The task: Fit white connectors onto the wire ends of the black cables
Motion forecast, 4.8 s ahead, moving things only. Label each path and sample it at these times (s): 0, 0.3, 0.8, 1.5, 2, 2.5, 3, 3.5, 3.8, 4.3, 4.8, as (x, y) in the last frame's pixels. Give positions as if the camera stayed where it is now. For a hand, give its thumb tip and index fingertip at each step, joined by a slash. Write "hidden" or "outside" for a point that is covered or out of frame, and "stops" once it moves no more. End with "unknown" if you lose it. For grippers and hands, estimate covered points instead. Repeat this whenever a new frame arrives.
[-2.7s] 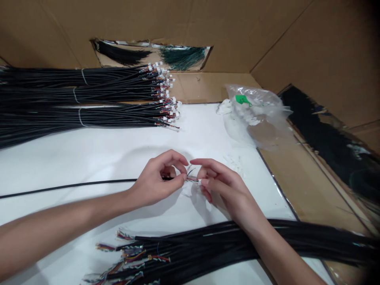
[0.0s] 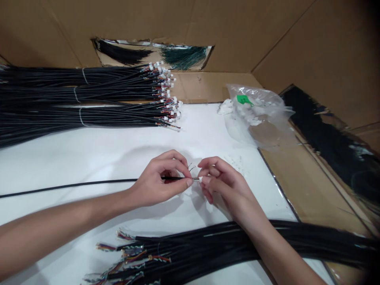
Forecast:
small white connector: (201, 180) (200, 177) (198, 180) (198, 179) (197, 179) (197, 177) (196, 176) (195, 177) (195, 177) (194, 178) (193, 179)
right hand: (201, 176)/(197, 169) (199, 173)/(197, 182) (197, 176)/(197, 186) (196, 176)/(197, 188) (197, 176)/(198, 187) (197, 176)/(199, 188) (196, 177)/(199, 188) (196, 180)/(196, 187) (195, 180)/(196, 188) (195, 183)/(195, 187) (196, 184)/(194, 187)

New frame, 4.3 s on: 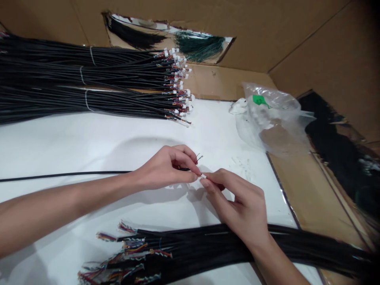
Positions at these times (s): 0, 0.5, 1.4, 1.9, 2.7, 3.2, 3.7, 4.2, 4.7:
left hand: (198, 178)/(203, 179) (199, 179)/(203, 180) (197, 167)/(197, 161) (198, 164)/(196, 166) (198, 167)/(195, 168) (204, 177)/(197, 176) (204, 176)/(197, 177) (203, 176)/(197, 177) (204, 175)/(200, 177)
right hand: (204, 181)/(203, 185) (204, 182)/(202, 186) (205, 177)/(206, 187) (205, 177)/(205, 187) (204, 174)/(204, 186) stops

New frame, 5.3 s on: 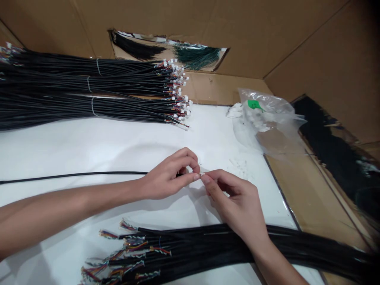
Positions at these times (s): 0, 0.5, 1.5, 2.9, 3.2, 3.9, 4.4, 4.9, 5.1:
left hand: (200, 176)/(198, 180) (195, 173)/(197, 168) (198, 170)/(196, 163) (198, 180)/(195, 183) (199, 180)/(196, 183) (199, 178)/(197, 181) (198, 176)/(196, 179) (200, 169)/(197, 171) (202, 178)/(197, 178)

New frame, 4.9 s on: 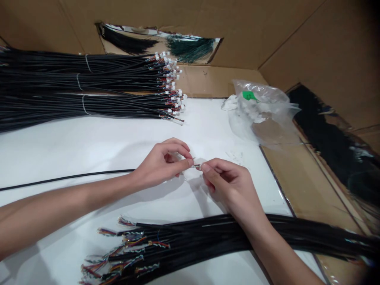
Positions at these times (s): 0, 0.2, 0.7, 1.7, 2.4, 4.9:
single black cable: (95, 173) (95, 173) (95, 173) (95, 173) (95, 173) (145, 184)
left hand: (195, 163)/(192, 165) (197, 171)/(192, 172) (195, 175)/(191, 179) (196, 174)/(191, 179) (194, 172)/(195, 176) (78, 227)/(94, 223)
right hand: (200, 164)/(203, 179) (200, 164)/(204, 177) (199, 165)/(202, 179) (196, 169)/(198, 180) (197, 168)/(197, 180) (314, 194)/(318, 197)

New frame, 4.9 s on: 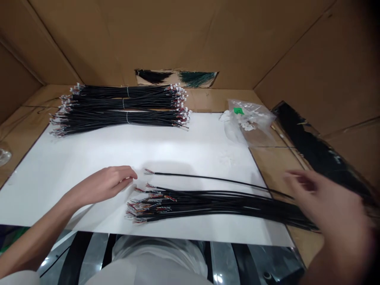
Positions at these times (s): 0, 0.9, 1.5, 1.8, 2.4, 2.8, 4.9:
left hand: (131, 178)/(136, 181) (119, 171)/(124, 173) (94, 149)/(99, 153) (82, 136)/(83, 135) (85, 142)/(91, 143) (86, 143)/(92, 145) (80, 138)/(81, 138)
right hand: (280, 177)/(285, 180) (179, 204)/(172, 181) (142, 200)/(138, 175) (152, 172)/(149, 157) (138, 124)/(140, 123) (134, 122)/(134, 113) unknown

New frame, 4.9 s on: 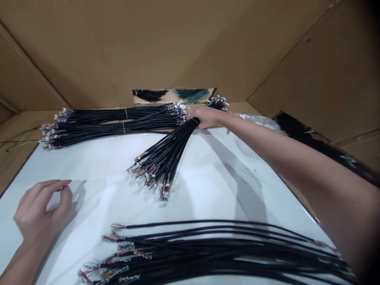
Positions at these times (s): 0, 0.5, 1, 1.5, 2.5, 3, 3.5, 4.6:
left hand: (70, 186)/(71, 185) (79, 186)/(81, 183) (120, 193)/(127, 193) (166, 190)/(167, 192) (159, 194)/(166, 191) (158, 193)/(166, 191) (157, 192)/(167, 191) (164, 201)/(166, 193)

